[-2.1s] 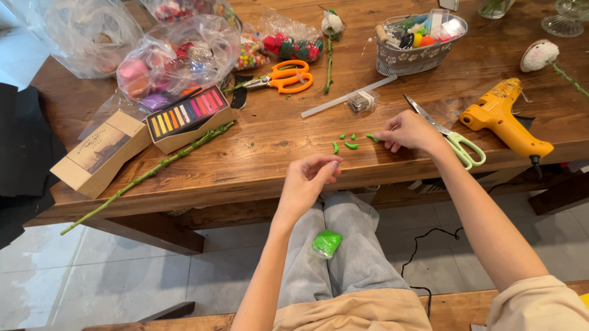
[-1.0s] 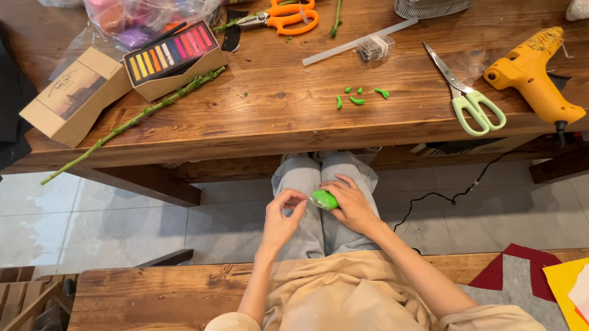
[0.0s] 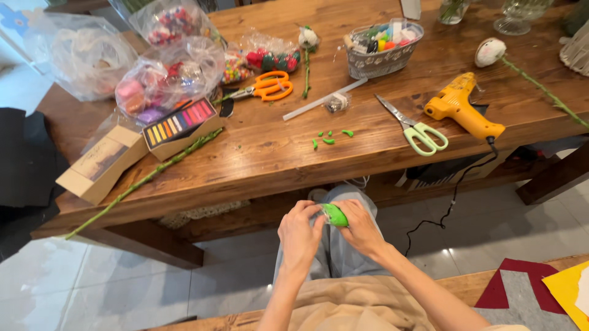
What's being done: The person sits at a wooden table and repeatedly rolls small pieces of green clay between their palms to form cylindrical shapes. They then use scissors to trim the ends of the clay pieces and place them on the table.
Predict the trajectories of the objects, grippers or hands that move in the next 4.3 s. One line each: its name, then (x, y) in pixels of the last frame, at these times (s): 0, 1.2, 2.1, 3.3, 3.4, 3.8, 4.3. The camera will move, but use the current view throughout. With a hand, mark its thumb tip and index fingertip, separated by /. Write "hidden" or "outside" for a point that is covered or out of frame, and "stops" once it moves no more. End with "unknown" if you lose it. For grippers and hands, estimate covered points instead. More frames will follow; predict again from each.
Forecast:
green clay in plastic packet: (334, 215) (329, 148) (318, 166) (270, 143) stops
small green clay piece: hidden hidden hidden (290, 150) (297, 154) (334, 186) (343, 189)
left hand: (324, 218)/(321, 211) (317, 144)/(321, 142) (304, 163)/(304, 162) (295, 154)/(288, 138) (304, 157)/(298, 145) (335, 187)/(337, 174) (354, 192)/(347, 184)
right hand: (334, 221)/(330, 208) (327, 155)/(325, 139) (314, 172)/(312, 156) (302, 148)/(290, 138) (308, 154)/(296, 145) (335, 181)/(319, 187) (346, 174)/(333, 187)

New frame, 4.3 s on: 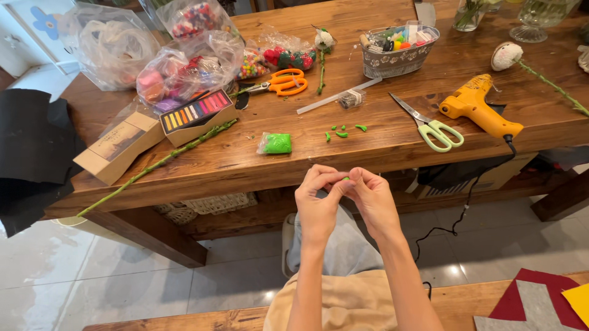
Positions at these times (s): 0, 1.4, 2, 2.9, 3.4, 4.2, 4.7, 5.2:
small green clay piece: (346, 178) hidden (416, 200) (416, 196) (417, 194) (425, 200) (419, 197) (425, 198)
left hand: (356, 179)/(350, 172) (420, 213)/(422, 185) (434, 237)/(427, 202) (414, 231)/(420, 202) (414, 214)/(412, 184) (420, 231)/(418, 197) (402, 200)/(407, 175) (428, 218)/(420, 187)
right hand: (349, 164)/(336, 177) (459, 168)/(406, 135) (480, 171)/(429, 137) (485, 175)/(435, 136) (479, 177)/(427, 136) (491, 180)/(443, 136) (486, 179)/(438, 137) (490, 184)/(448, 137)

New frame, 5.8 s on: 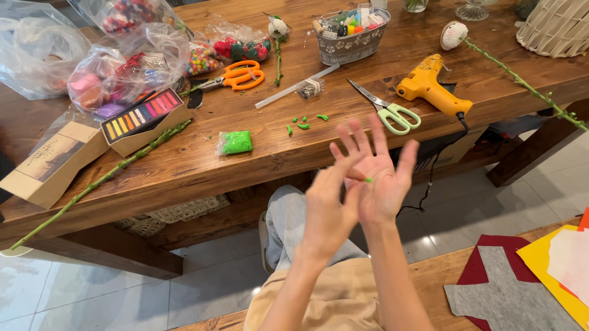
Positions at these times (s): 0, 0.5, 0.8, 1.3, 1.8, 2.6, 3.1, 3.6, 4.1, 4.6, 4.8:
small green clay piece: (368, 180) (338, 162) (336, 164) (334, 167) (329, 174) (329, 177) (327, 177) (325, 179) (283, 170) (258, 176) (257, 175)
pale green-handled scissors: (386, 108) (386, 108) (386, 108) (386, 108) (386, 108) (386, 108) (386, 108) (386, 108) (387, 106) (368, 196) (359, 211)
left hand: (357, 186)/(364, 157) (337, 165)/(334, 144) (331, 166)/(333, 162) (329, 166)/(330, 166) (326, 172)/(329, 175) (333, 180)/(332, 173) (324, 177)/(327, 171) (323, 176)/(325, 173) (275, 169)/(280, 163) (249, 172)/(257, 168) (251, 170)/(258, 168)
right hand: (416, 143)/(370, 116) (343, 161)/(331, 167) (335, 163)/(325, 163) (344, 160)/(327, 164) (332, 171)/(324, 172) (335, 174)/(324, 177) (334, 175)/(322, 181) (330, 175)/(321, 181) (399, 126)/(404, 113) (383, 217)/(375, 214) (369, 236)/(374, 231)

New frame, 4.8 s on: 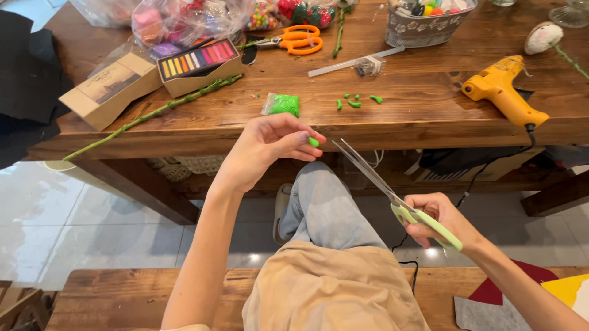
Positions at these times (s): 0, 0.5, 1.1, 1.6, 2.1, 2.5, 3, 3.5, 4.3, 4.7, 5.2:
small green clay piece: (313, 142) (318, 144) (319, 147) (319, 145) (321, 142) (357, 142) (362, 145) (365, 142) (368, 156) (364, 157) (363, 155)
pale green-handled scissors: (401, 204) (396, 207) (398, 207) (400, 207) (440, 108) (451, 105) stops
left hand: (309, 135)/(315, 135) (313, 138)/(321, 139) (317, 140)/(324, 142) (315, 137)/(320, 139) (313, 134)/(322, 134) (350, 136)/(357, 132) (359, 138)/(364, 135) (358, 135)/(363, 131) (366, 149)/(369, 149) (365, 149)/(369, 149) (361, 144)/(367, 139)
right hand: (403, 231)/(407, 228) (400, 233)/(406, 228) (401, 234)/(408, 228) (400, 232)/(419, 227) (441, 122)/(456, 123) (375, 140)/(372, 130) (373, 144)/(367, 141) (374, 145)/(359, 155) (378, 147)/(358, 162) (370, 157)/(356, 166) (371, 158)/(358, 167)

